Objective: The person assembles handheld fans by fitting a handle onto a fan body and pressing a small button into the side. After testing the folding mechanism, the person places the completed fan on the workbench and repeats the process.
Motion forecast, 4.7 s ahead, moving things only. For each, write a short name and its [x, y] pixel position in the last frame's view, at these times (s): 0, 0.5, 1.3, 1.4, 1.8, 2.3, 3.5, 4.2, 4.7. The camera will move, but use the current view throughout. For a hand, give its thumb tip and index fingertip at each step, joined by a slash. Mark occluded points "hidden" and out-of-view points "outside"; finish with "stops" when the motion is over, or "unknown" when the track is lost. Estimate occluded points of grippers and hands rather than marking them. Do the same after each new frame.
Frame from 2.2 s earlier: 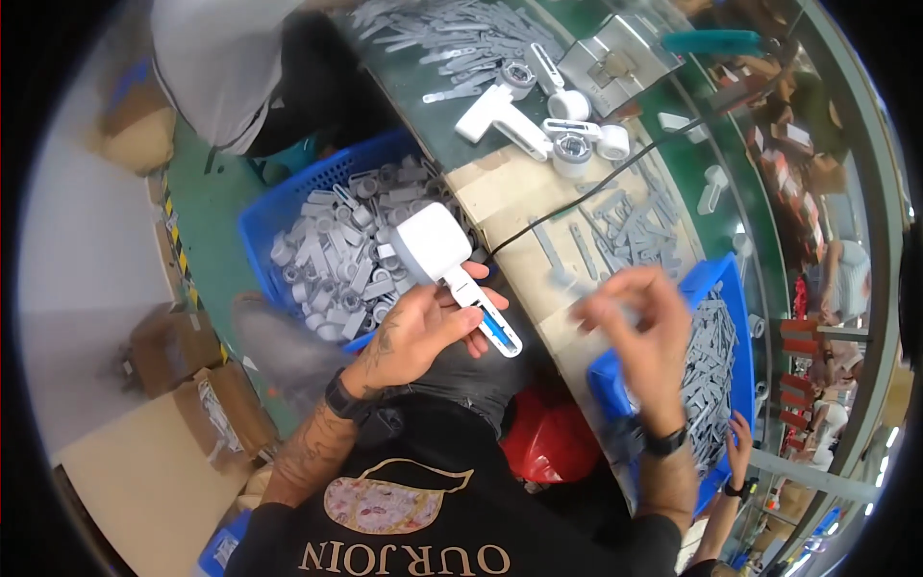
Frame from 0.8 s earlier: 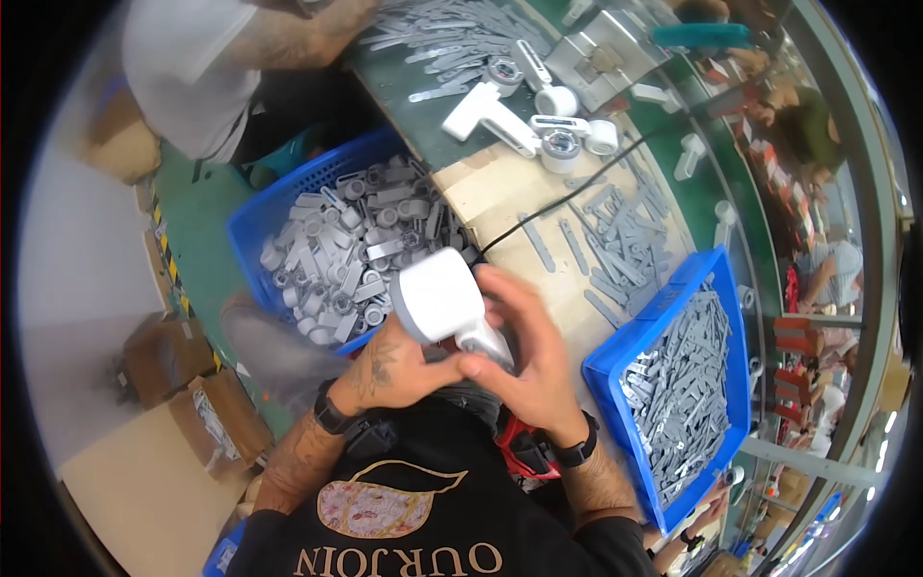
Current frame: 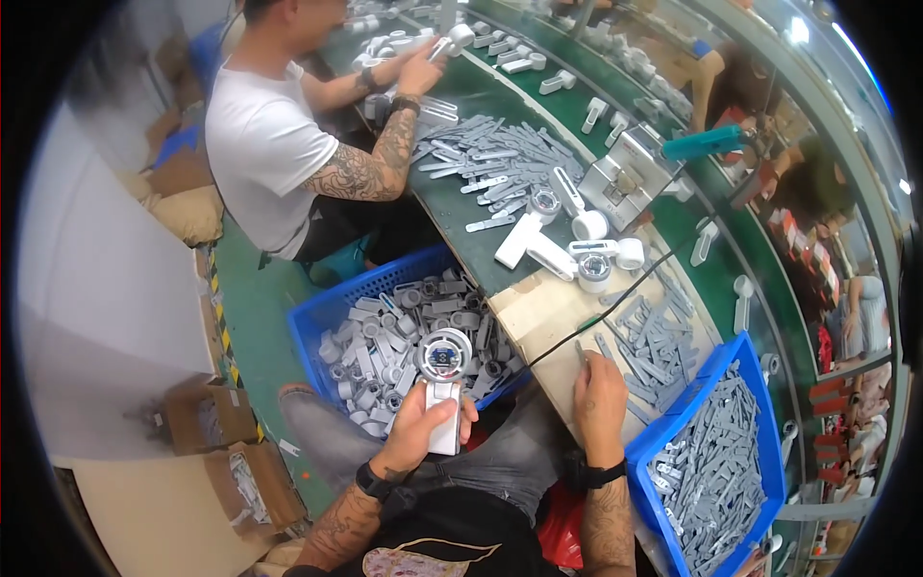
white handheld fan: [444, 387] [477, 369] [466, 366] [458, 365] [456, 368] [445, 362] [475, 372] [500, 420] [508, 463]
gray plastic cover strip: [581, 353] [505, 402] [524, 431] [516, 427] [513, 421] [525, 430] [500, 397] [514, 439] hidden
left hand: [448, 400]/[465, 382] [486, 397]/[482, 357] [482, 394]/[482, 362] [475, 390]/[475, 360] [474, 390]/[474, 363] [455, 377]/[461, 355] [485, 399]/[489, 367] [508, 450]/[510, 414] [505, 486]/[511, 446]
right hand: [581, 372]/[586, 354] [519, 421]/[518, 394] [533, 431]/[533, 415] [526, 443]/[522, 428] [519, 443]/[514, 430] [531, 436]/[531, 424] [511, 412]/[511, 388] [500, 457]/[523, 385] [486, 480]/[493, 429]

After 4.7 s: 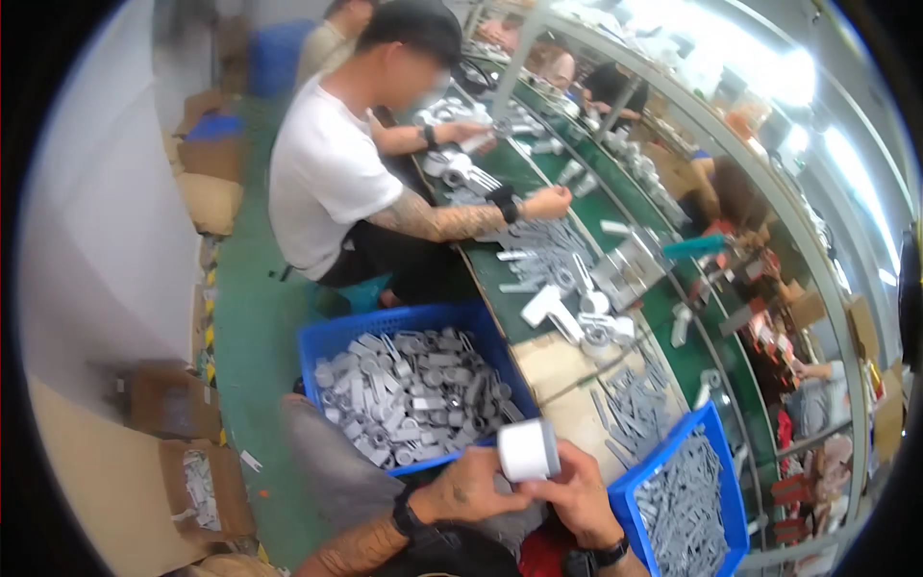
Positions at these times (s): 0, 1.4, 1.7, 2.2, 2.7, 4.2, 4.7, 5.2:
white handheld fan: [534, 469] [687, 319] [662, 294] stops
white handheld fan: [580, 330] [582, 320] [571, 333] [452, 390] [492, 405] [513, 424] [523, 441] [481, 415]
left hand: [527, 492]/[532, 458] [553, 321]/[566, 310] [539, 355]/[541, 328] [432, 404]/[436, 401] [475, 427]/[487, 409] [502, 456]/[503, 427] [503, 475]/[502, 440] [481, 443]/[480, 423]
right hand: [518, 482]/[521, 441] [669, 339]/[674, 335] [633, 377]/[632, 372] [589, 398]/[594, 394] [535, 456]/[538, 431] [509, 457]/[518, 421] [507, 464]/[502, 438] [605, 372]/[601, 374]

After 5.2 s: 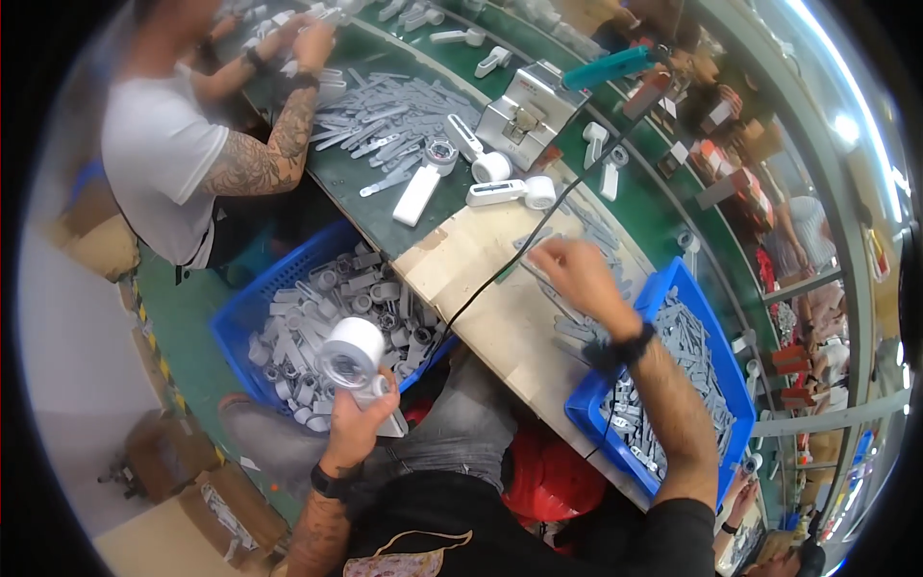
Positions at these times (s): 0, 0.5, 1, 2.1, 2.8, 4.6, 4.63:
white handheld fan: [366, 381] [354, 380] [399, 368] [419, 414] [481, 313] [532, 194] [532, 194]
white handheld fan: [428, 176] [428, 176] [428, 176] [428, 176] [428, 176] [381, 353] [382, 355]
gray plastic cover strip: hidden hidden [438, 388] [456, 426] [516, 349] hidden hidden
left hand: [392, 402]/[389, 374] [341, 385]/[376, 365] [417, 395]/[407, 351] [444, 446]/[438, 404] [469, 381]/[448, 318] [401, 385]/[392, 349] [404, 387]/[396, 350]
right hand: [532, 263]/[529, 265] [555, 234]/[550, 227] [456, 407]/[445, 377] [428, 437]/[421, 395] [528, 377]/[531, 334] [584, 218]/[583, 216] [593, 213]/[590, 209]

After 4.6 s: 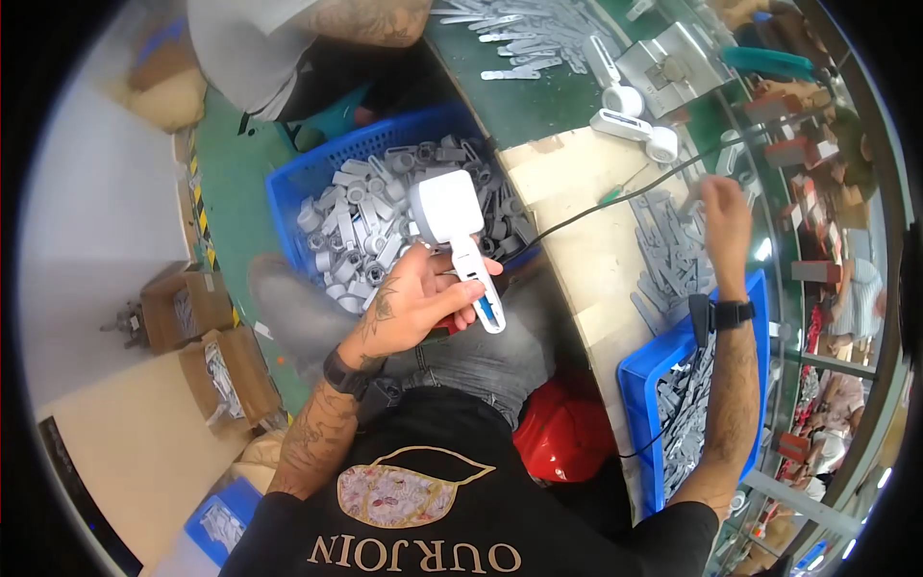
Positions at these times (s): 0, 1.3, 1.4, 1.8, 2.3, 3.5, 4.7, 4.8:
white handheld fan: [460, 242] [478, 267] [465, 254] [473, 263] [479, 268] [469, 283] [482, 266] [483, 265]
gray plastic cover strip: [692, 199] [503, 303] [554, 301] [507, 306] [497, 294] hidden hidden hidden
gray plastic cover strip: hidden hidden hidden hidden hidden [656, 206] [510, 297] [511, 296]
left hand: [473, 285]/[474, 243] [482, 299]/[488, 257] [471, 288]/[478, 246] [474, 294]/[481, 253] [482, 305]/[492, 267] [467, 318]/[474, 276] [488, 310]/[491, 264] [488, 309]/[491, 264]
right hand: [707, 184]/[704, 180] [511, 314]/[517, 286] [537, 315]/[551, 295] [506, 324]/[511, 293] [505, 316]/[506, 285] [664, 206]/[663, 204] [519, 317]/[525, 292] [518, 317]/[524, 292]

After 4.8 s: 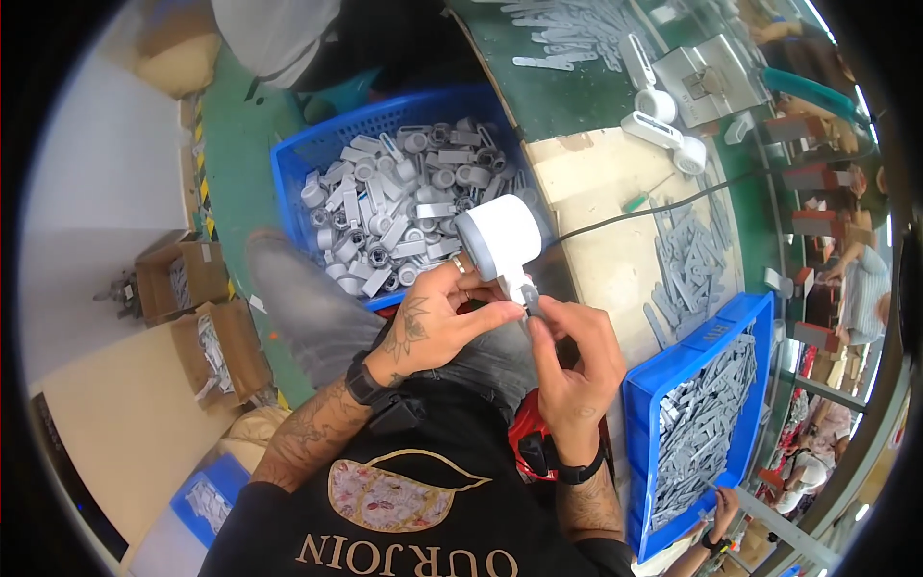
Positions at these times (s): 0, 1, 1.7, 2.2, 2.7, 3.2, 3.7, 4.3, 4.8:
white handheld fan: [511, 271] [532, 340] [522, 262] [757, 235] [757, 204] [748, 160] stops
white handheld fan: [672, 140] [672, 140] [672, 140] [672, 140] [672, 140] [729, 181] [574, 339] [493, 295] [492, 261]
gray plastic cover strip: [532, 303] hidden [546, 318] hidden hidden hidden hidden hidden hidden
gray plastic cover strip: hidden hidden hidden hidden hidden hidden hidden [698, 190] [620, 304]
left hand: [505, 312]/[511, 264] [521, 374]/[525, 318] [526, 313]/[524, 264] [505, 278]/[514, 253] [440, 276]/[441, 260] [489, 280]/[498, 263] [536, 370]/[540, 334] [464, 309]/[489, 296] [501, 318]/[500, 253]
right hand: [537, 325]/[547, 301] [518, 363]/[531, 303] [528, 342]/[558, 274] [757, 262]/[762, 252] [741, 174]/[754, 174] [720, 208]/[737, 177] [593, 352]/[603, 300] [708, 206]/[708, 203] [622, 324]/[641, 277]

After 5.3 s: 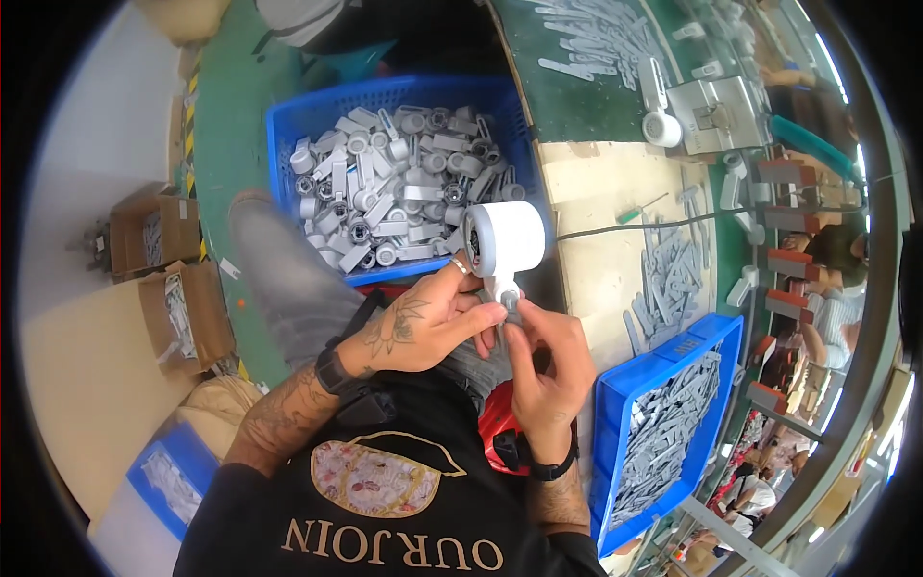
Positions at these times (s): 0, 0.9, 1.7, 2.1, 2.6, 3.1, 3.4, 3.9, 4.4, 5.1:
white handheld fan: [503, 277] [513, 331] [413, 255] [437, 238] [466, 266] [470, 265] [504, 264] [505, 263] [481, 259] [477, 296]
gray plastic cover strip: hidden hidden hidden hidden hidden [706, 236] [710, 291] [520, 302] [497, 291] hidden
left hand: [490, 309]/[506, 274] [499, 356]/[519, 329] [414, 273]/[424, 258] [404, 239]/[451, 242] [449, 297]/[468, 252] [459, 306]/[475, 256] [501, 303]/[504, 254] [506, 304]/[512, 258] [475, 293]/[487, 249] [470, 336]/[490, 276]
right hand: [512, 330]/[527, 301] [493, 344]/[510, 291] [694, 220]/[694, 215] [732, 226]/[722, 222] [689, 227]/[686, 230] [698, 241]/[697, 231] [707, 284]/[719, 290] [518, 324]/[534, 302] [494, 320]/[505, 288] [467, 328]/[476, 270]

